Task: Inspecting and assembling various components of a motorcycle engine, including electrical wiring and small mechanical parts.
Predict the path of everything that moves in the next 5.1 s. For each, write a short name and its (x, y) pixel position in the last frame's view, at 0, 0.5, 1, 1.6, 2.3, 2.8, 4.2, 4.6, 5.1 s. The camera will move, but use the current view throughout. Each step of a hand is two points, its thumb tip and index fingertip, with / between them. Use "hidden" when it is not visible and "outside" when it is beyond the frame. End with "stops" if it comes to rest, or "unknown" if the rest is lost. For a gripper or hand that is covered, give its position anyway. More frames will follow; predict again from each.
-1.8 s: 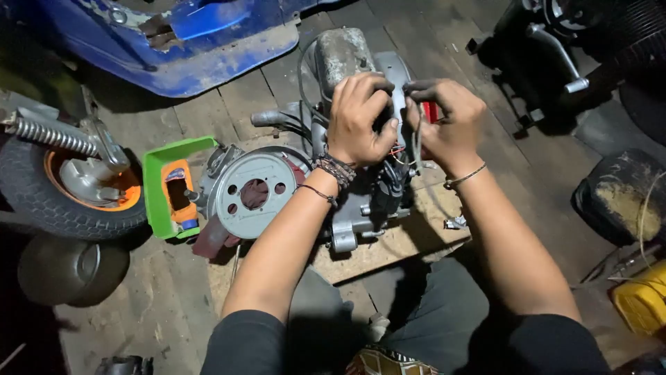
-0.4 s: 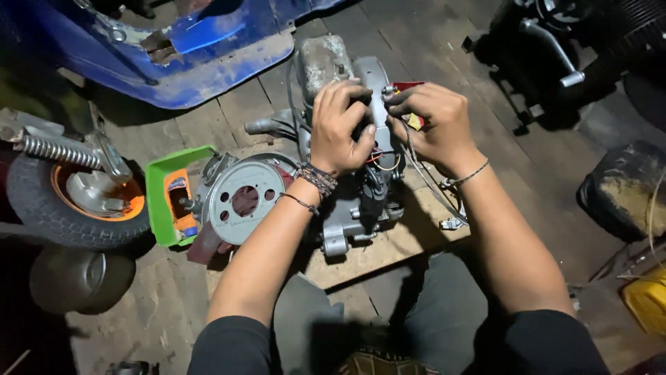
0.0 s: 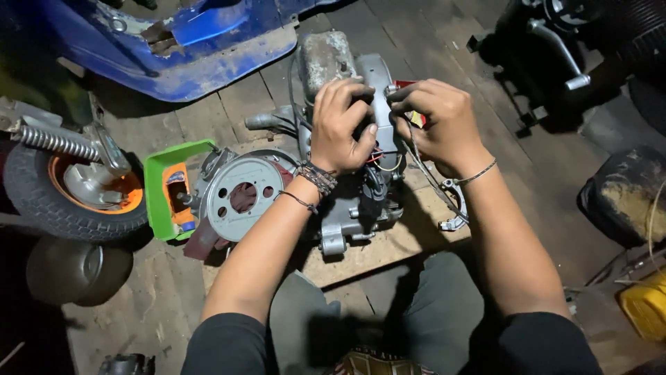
left hand: (380, 125)/(369, 120) (377, 124)/(368, 116) (377, 124)/(368, 114) (378, 124)/(370, 111) (376, 124)/(384, 97) (379, 124)/(386, 99) (374, 120)/(375, 95) stops
right hand: (396, 114)/(402, 112) (403, 123)/(404, 114) (405, 118)/(409, 107) (401, 101)/(404, 104) (399, 112)/(407, 111) (401, 102)/(409, 104) (402, 107)/(405, 102) stops

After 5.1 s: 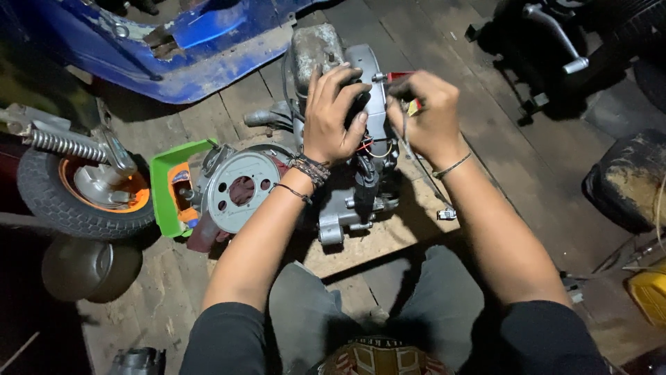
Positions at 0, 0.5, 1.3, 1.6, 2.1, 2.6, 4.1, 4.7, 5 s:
left hand: (367, 112)/(368, 87) (366, 112)/(368, 87) (360, 113)/(359, 89) (361, 114)/(360, 88) (364, 117)/(363, 90) (365, 115)/(363, 89) (364, 115)/(370, 96) stops

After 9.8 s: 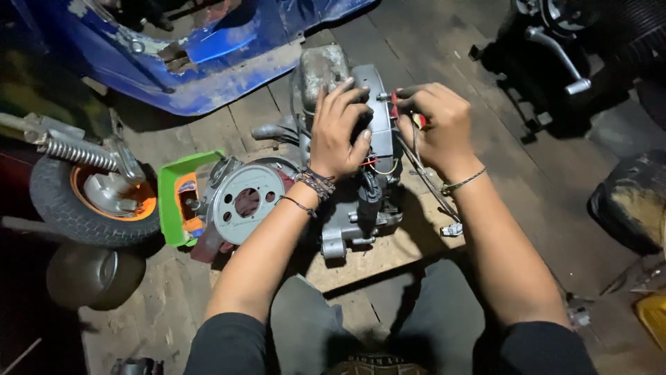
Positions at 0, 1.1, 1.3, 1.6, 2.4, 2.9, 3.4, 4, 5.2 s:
grey sleeved electrical cable: (424, 173) (416, 175) (417, 176) (418, 180) (441, 167) (430, 170) (425, 173) (424, 171) (423, 168)
right hand: (402, 110)/(402, 110) (393, 123)/(402, 123) (392, 122)/(398, 121) (388, 123)/(392, 120) (418, 106)/(420, 102) (403, 115)/(403, 105) (391, 118)/(397, 117) (395, 118)/(397, 113) (396, 115)/(396, 109)

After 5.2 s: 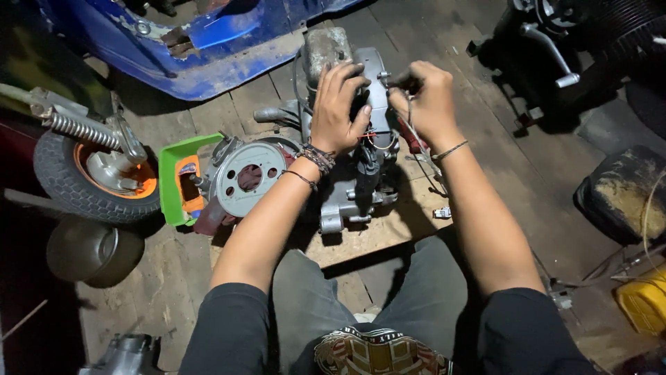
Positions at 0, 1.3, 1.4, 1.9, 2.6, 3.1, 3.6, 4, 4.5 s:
left hand: (369, 106)/(367, 82) (371, 108)/(370, 83) (372, 107)/(371, 82) (371, 106)/(370, 80) (371, 105)/(369, 83) (371, 107)/(369, 82) (374, 107)/(371, 83) (371, 105)/(369, 82) (373, 116)/(376, 99)
right hand: (397, 93)/(397, 87) (393, 100)/(403, 91) (400, 91)/(408, 87) (401, 93)/(404, 86) (405, 90)/(412, 88) (400, 90)/(412, 86) (399, 97)/(394, 89) (406, 85)/(410, 84) (399, 93)/(414, 93)

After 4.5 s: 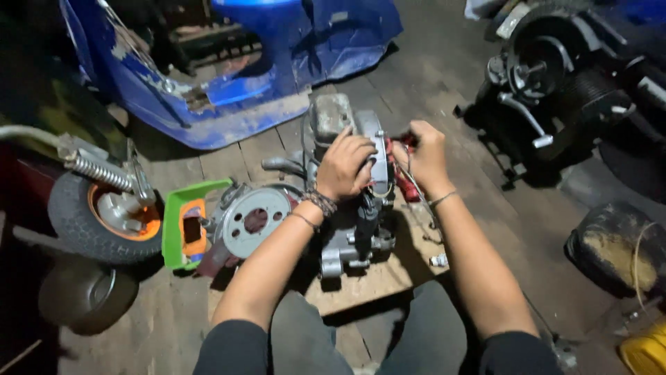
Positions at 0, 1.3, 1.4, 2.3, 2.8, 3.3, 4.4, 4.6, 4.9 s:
grey sleeved electrical cable: (417, 193) (407, 196) (407, 197) (408, 197) (412, 199) (414, 197) (430, 189) (475, 198) (474, 246)
left hand: (373, 163)/(375, 149) (376, 160)/(380, 143) (376, 159)/(380, 143) (376, 158)/(379, 144) (375, 159)/(370, 147) (373, 157)/(368, 143) (372, 154)/(375, 143) (368, 147)/(371, 137) (358, 146)/(368, 131)
right hand: (395, 144)/(408, 145) (388, 148)/(389, 147) (388, 153)/(390, 150) (383, 146)/(390, 143) (387, 145)/(391, 145) (393, 153)/(392, 143) (407, 147)/(405, 141) (439, 139)/(442, 134) (446, 168)/(452, 165)

